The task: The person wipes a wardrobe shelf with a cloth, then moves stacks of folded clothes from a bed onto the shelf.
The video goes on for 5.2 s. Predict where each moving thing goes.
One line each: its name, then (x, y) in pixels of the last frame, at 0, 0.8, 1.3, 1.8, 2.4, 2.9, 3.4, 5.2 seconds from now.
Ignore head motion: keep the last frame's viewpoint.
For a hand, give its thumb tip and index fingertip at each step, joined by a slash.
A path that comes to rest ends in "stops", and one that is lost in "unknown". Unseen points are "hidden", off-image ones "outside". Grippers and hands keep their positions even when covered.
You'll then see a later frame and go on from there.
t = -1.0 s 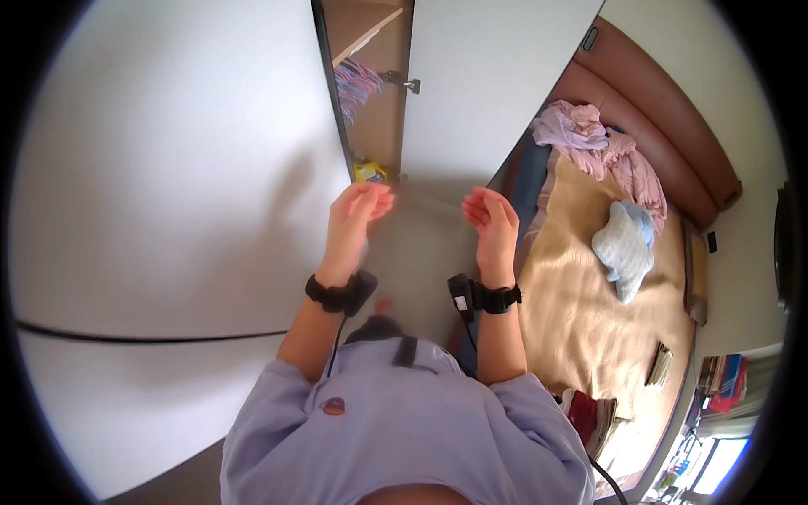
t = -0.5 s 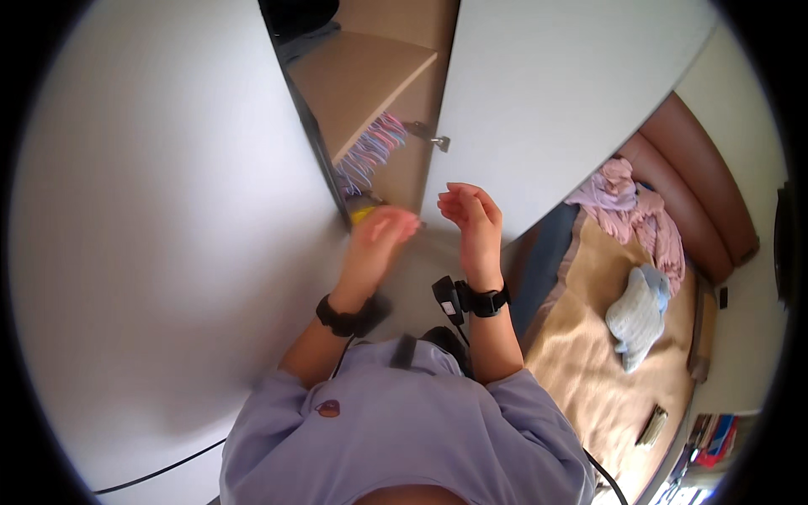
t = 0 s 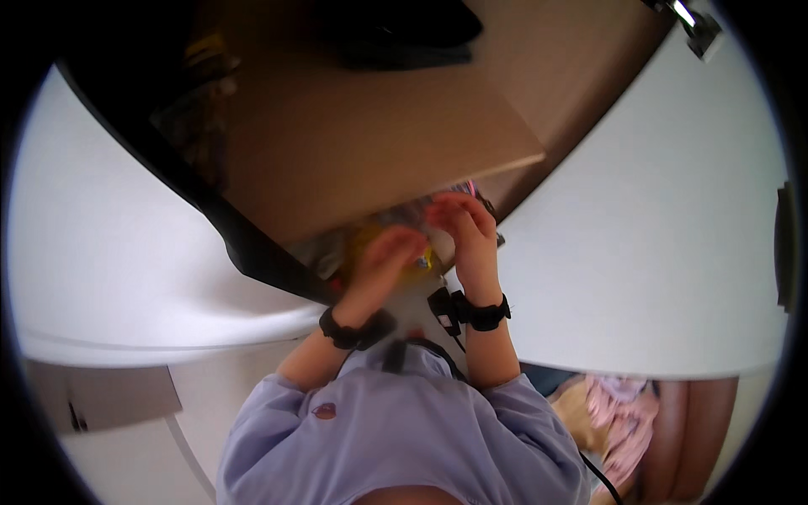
white wardrobe door with black edge handle: (145, 259) (191, 270) (188, 332) (192, 398) (182, 471) (133, 431) (119, 451) (156, 462)
left hand: (412, 239)/(422, 241) (315, 311)/(311, 296) (329, 406)/(311, 397) (315, 495)/(304, 491) outside outside outside outside
right hand: (456, 208)/(439, 201) (280, 259)/(272, 256) (320, 398)/(299, 384) (339, 494)/(294, 475) outside outside outside outside

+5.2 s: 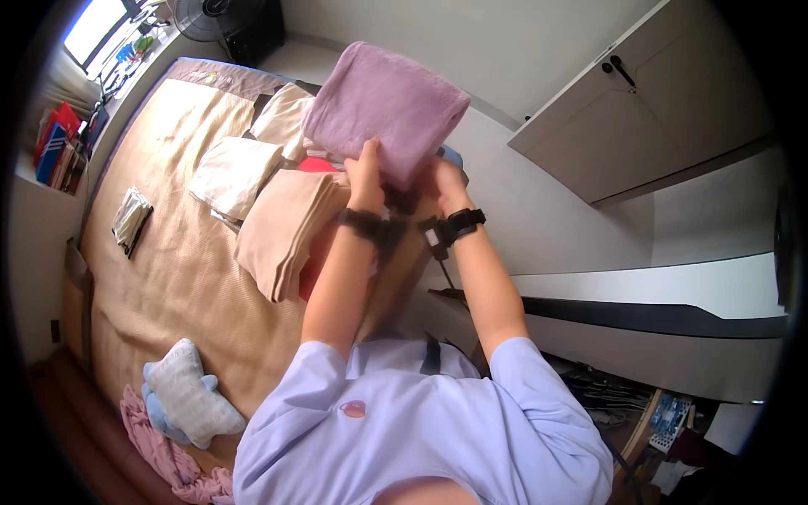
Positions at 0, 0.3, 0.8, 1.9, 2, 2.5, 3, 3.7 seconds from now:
folded pink fleece blanket: (385, 111) (381, 111) (391, 110) (495, 397) (521, 426) outside outside outside
left hand: (375, 142)/(367, 148) (363, 129)/(357, 145) (360, 110)/(361, 116) (473, 362)/(495, 315) (521, 389)/(536, 348) (602, 481)/(602, 465) outside unknown
right hand: (423, 154)/(414, 159) (459, 92)/(473, 102) (454, 95)/(446, 99) (524, 405)/(556, 370) (532, 444)/(563, 414) outside outside unknown

